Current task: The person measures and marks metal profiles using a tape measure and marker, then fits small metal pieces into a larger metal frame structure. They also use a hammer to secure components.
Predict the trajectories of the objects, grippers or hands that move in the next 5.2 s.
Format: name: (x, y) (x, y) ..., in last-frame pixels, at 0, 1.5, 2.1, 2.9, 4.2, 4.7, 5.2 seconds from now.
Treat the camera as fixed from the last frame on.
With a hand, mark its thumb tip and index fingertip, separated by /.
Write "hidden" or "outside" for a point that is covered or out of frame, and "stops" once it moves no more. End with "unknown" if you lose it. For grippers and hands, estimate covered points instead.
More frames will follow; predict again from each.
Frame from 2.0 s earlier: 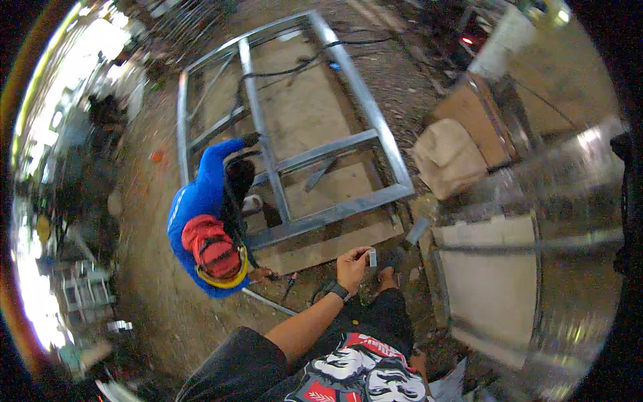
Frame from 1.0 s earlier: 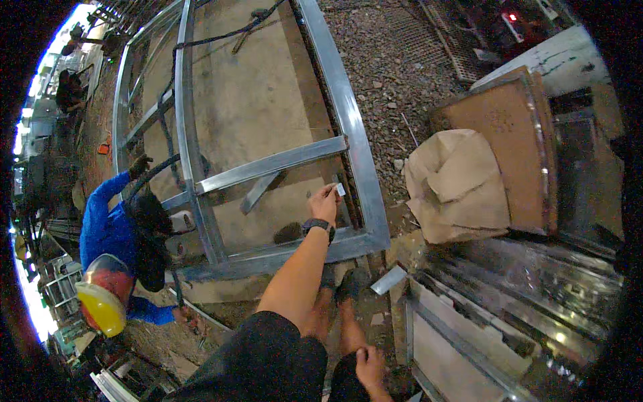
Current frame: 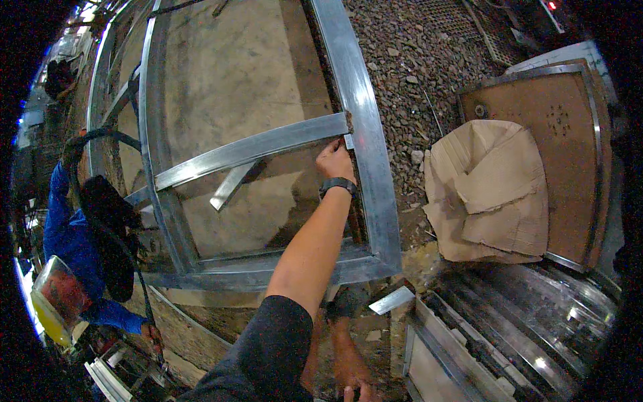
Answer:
small bent metal bracket: (349, 142) (348, 143) (355, 141) (366, 138) (353, 140) stops
left hand: (343, 138)/(343, 136) (340, 147)/(337, 144) (346, 146)/(344, 142) (352, 142)/(354, 143) (345, 144)/(345, 144) stops

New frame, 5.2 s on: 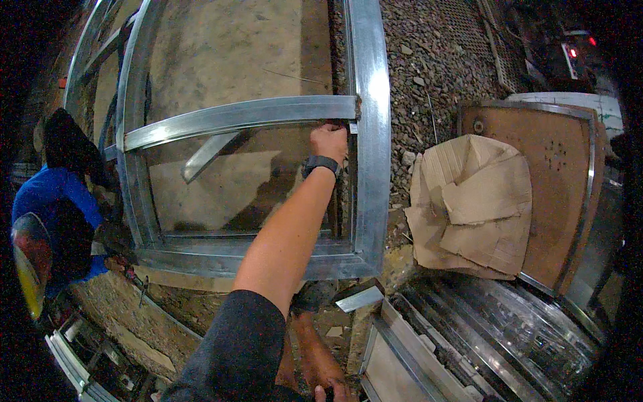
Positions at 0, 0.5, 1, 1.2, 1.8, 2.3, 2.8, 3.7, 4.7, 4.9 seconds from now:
small bent metal bracket: (353, 129) (356, 128) (352, 128) (350, 128) (350, 129) (350, 128) (352, 128) (359, 129) (351, 170) (345, 199)
left hand: (341, 129)/(340, 129) (343, 129)/(343, 131) (341, 131)/(340, 133) (340, 131)/(340, 134) (340, 131)/(340, 133) (339, 131)/(339, 134) (339, 131)/(337, 134) (348, 131)/(343, 132) (335, 175)/(332, 174) (335, 201)/(330, 199)

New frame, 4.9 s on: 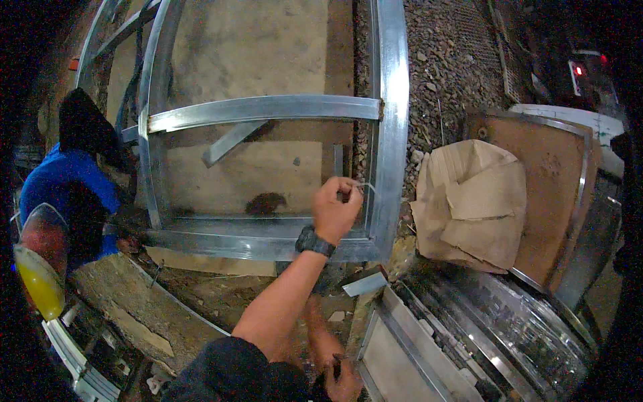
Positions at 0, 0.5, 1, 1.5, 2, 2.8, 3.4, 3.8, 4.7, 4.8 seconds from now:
small bent metal bracket: (366, 186) (370, 223) (363, 242) (351, 217) (360, 223) stops
left hand: (356, 187)/(352, 185) (366, 235)/(358, 229) (360, 246)/(360, 235) (350, 219)/(346, 215) (356, 228)/(355, 219) (359, 232)/(355, 226) (357, 235)/(356, 227) (356, 236)/(357, 225) (356, 234)/(356, 230) (357, 235)/(356, 231)
right hand: (325, 367)/(337, 360) (388, 237)/(388, 224) (357, 247)/(354, 240) (335, 368)/(340, 362) (325, 364)/(333, 356) stops

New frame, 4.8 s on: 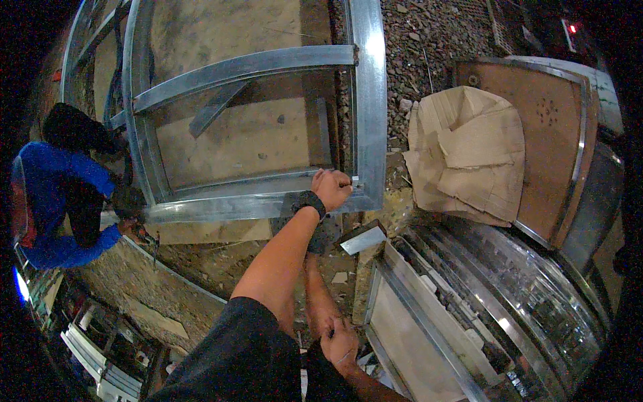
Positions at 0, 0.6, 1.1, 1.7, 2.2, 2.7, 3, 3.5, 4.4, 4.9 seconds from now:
left hand: (350, 191)/(349, 187) (353, 189)/(349, 185) (352, 192)/(349, 183) (347, 190)/(353, 180) (349, 177)/(358, 176) (347, 183)/(355, 181) (348, 180)/(358, 179) (345, 191)/(353, 187) (351, 199)/(358, 182) (350, 198)/(356, 182)

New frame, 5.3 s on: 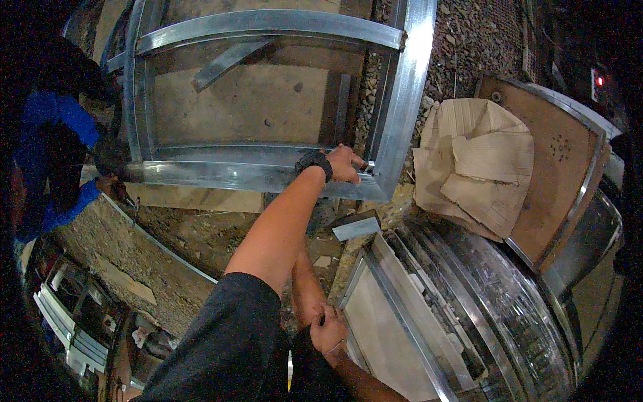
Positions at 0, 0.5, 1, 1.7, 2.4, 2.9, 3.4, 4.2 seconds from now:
small bent metal bracket: (370, 166) (370, 166) (370, 166) (368, 165) (366, 164) (360, 161) (355, 158) (350, 155)
left hand: (356, 185)/(363, 165) (355, 183)/(363, 163) (355, 185)/(362, 165) (357, 186)/(361, 168) (354, 184)/(357, 167) (348, 179)/(353, 164) (345, 175)/(347, 160) (346, 172)/(342, 157)
right hand: (317, 314)/(324, 306) (316, 314)/(324, 305) (316, 313)/(323, 306) (315, 314)/(322, 306) (312, 316)/(320, 306) (308, 317)/(316, 308) (300, 319)/(309, 311) (294, 320)/(304, 312)

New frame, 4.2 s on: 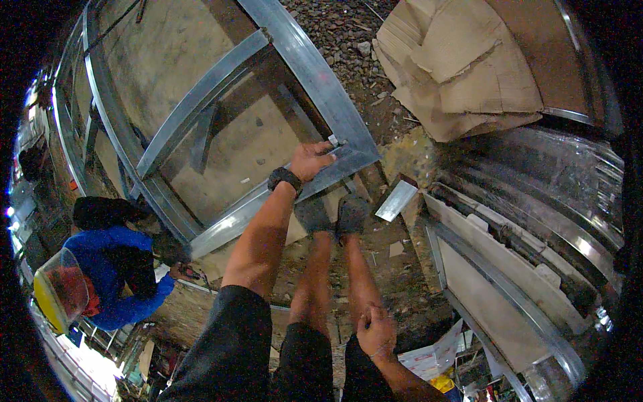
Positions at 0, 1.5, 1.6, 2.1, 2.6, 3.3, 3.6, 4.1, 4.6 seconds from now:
small bent metal bracket: (333, 142) (333, 140) (337, 140) (303, 143) hidden outside outside outside outside
left hand: (336, 158)/(330, 148) (327, 139)/(324, 145) (333, 138)/(331, 141) (291, 140)/(298, 141) unknown
right hand: (361, 318)/(371, 307) (365, 316)/(374, 303) (365, 316)/(374, 304) (365, 311)/(372, 301) outside outside outside outside outside

